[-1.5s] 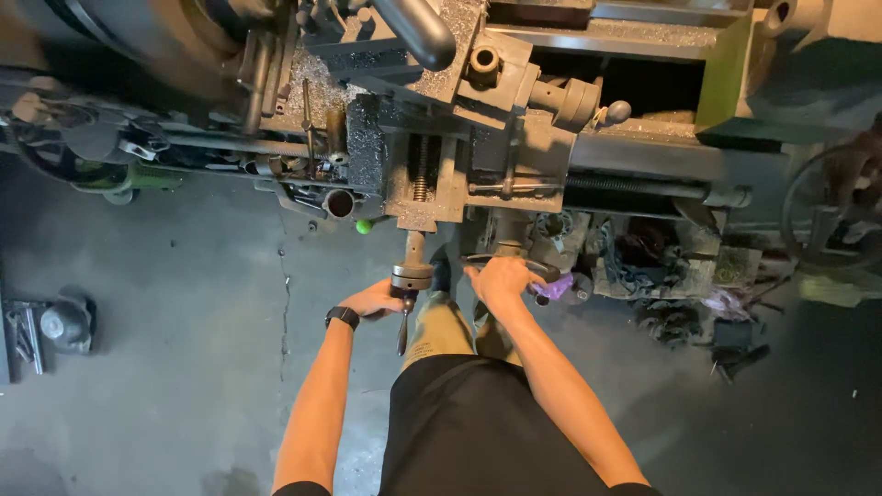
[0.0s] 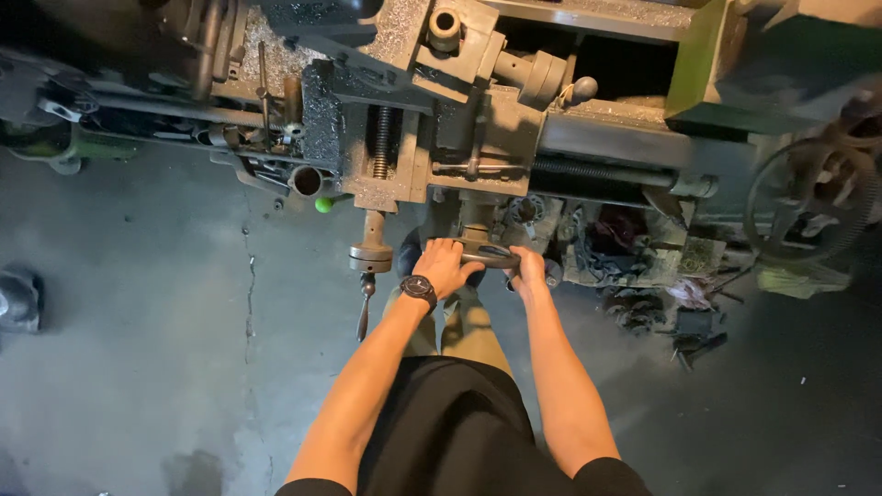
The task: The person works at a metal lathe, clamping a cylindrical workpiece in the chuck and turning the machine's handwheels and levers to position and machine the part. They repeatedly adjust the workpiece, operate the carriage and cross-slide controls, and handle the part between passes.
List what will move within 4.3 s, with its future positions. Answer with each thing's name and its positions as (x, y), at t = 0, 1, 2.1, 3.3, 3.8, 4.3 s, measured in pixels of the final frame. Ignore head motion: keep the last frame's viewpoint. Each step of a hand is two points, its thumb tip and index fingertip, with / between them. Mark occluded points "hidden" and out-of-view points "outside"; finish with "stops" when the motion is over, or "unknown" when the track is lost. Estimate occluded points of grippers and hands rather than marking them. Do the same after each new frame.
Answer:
left hand: (481, 267)/(458, 255) (468, 270)/(455, 245) (498, 269)/(465, 254) (485, 270)/(464, 257) (499, 273)/(474, 260) (468, 273)/(457, 249)

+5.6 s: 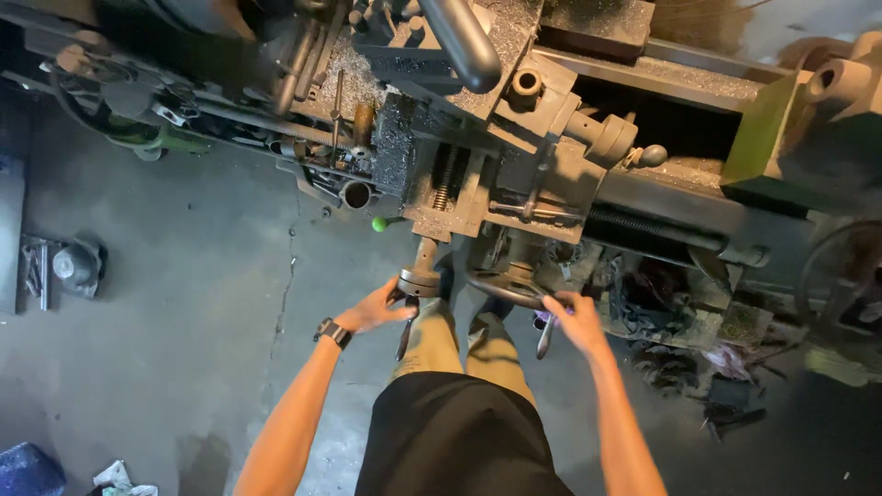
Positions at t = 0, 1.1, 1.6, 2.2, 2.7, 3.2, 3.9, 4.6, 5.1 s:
left hand: (413, 312)/(408, 270) (501, 302)/(474, 289) (512, 273)/(476, 281) (485, 272)/(479, 284) (478, 268)/(474, 280) (505, 275)/(460, 272) (489, 270)/(470, 273) (519, 272)/(503, 283) (504, 274)/(506, 280)
right hand: (549, 294)/(560, 290) (532, 303)/(546, 295) (517, 299)/(539, 293) (534, 302)/(538, 291) (527, 303)/(539, 296) (510, 297)/(527, 291) (539, 303)/(542, 297) (518, 294)/(535, 291) (535, 301)/(555, 279)

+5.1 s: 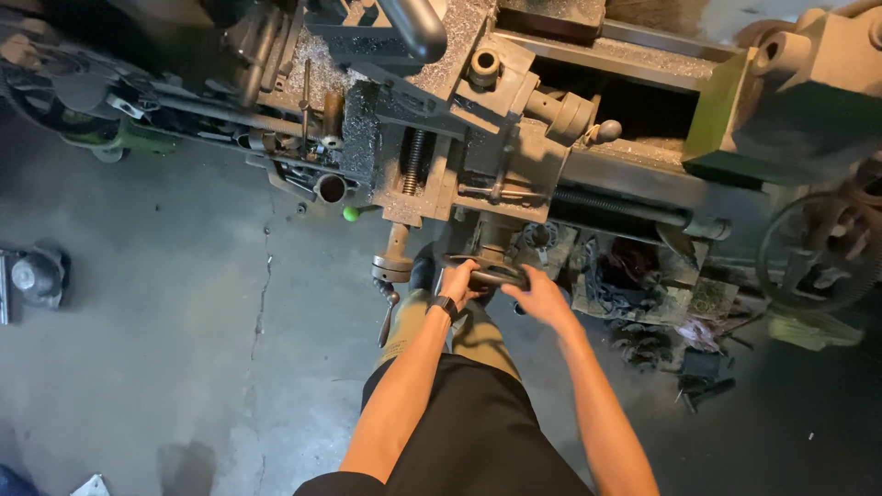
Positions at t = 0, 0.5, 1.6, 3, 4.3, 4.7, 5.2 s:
left hand: (476, 262)/(478, 268) (466, 259)/(470, 262) (473, 262)/(475, 269) (464, 264)/(468, 267) (453, 296)/(451, 289) (409, 279)/(399, 262) (397, 305)/(390, 260)
right hand: (505, 287)/(524, 265) (510, 289)/(522, 282) (502, 286)/(520, 284) (497, 292)/(516, 280) (456, 276)/(493, 283) (449, 275)/(486, 279) (445, 274)/(479, 284)

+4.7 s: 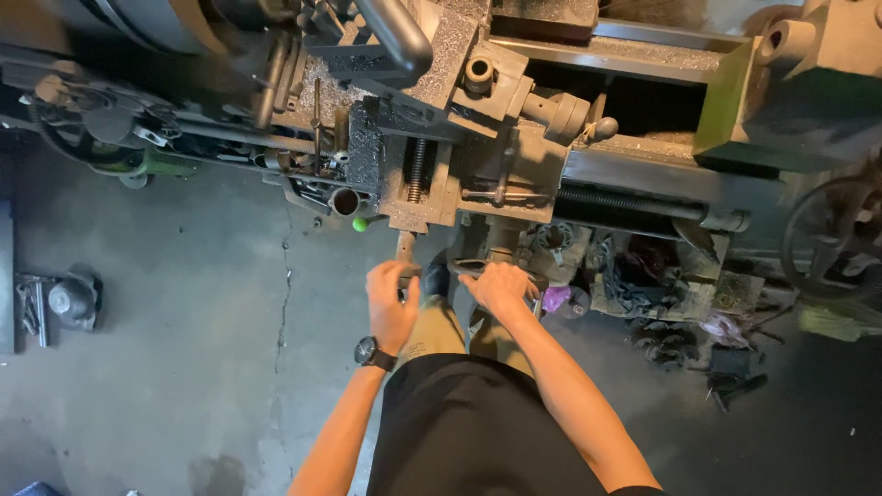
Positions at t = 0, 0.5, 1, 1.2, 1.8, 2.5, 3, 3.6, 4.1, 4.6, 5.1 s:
left hand: (418, 283)/(408, 266) (408, 309)/(400, 266) (406, 308)/(406, 285) (412, 304)/(395, 260) (493, 291)/(475, 275) (514, 293)/(498, 277) (502, 292)/(486, 270) (518, 292)/(498, 274) (497, 291)/(479, 277) (516, 290)/(495, 275) (515, 292)/(501, 273)
right hand: (459, 278)/(496, 280) (455, 277)/(490, 286) (507, 263)/(536, 272) (527, 271)/(539, 270) (537, 271)/(535, 272) (530, 273)/(532, 265) (539, 274)/(539, 268) (530, 271)/(534, 265) (536, 273)/(539, 264) (538, 265)/(537, 270) (531, 269)/(531, 263)

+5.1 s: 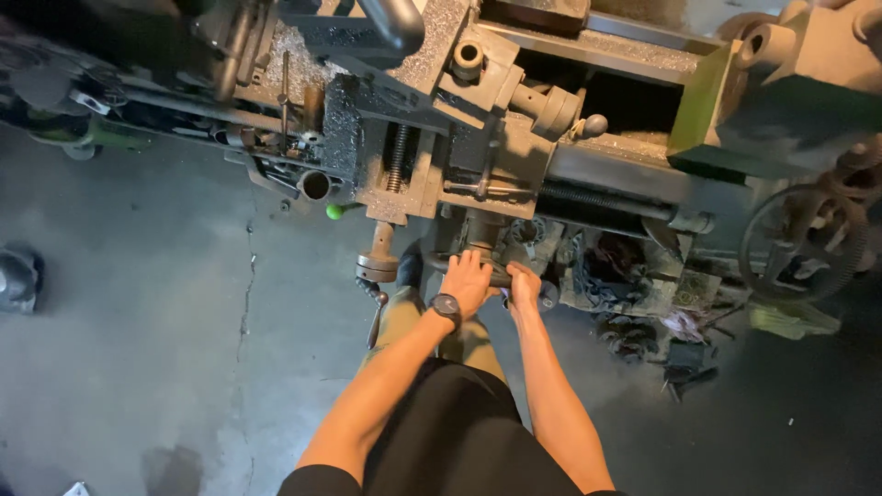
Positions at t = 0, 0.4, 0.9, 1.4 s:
left hand: (495, 291)/(482, 271) (468, 284)/(449, 266) (485, 288)/(461, 270) (497, 292)/(471, 273)

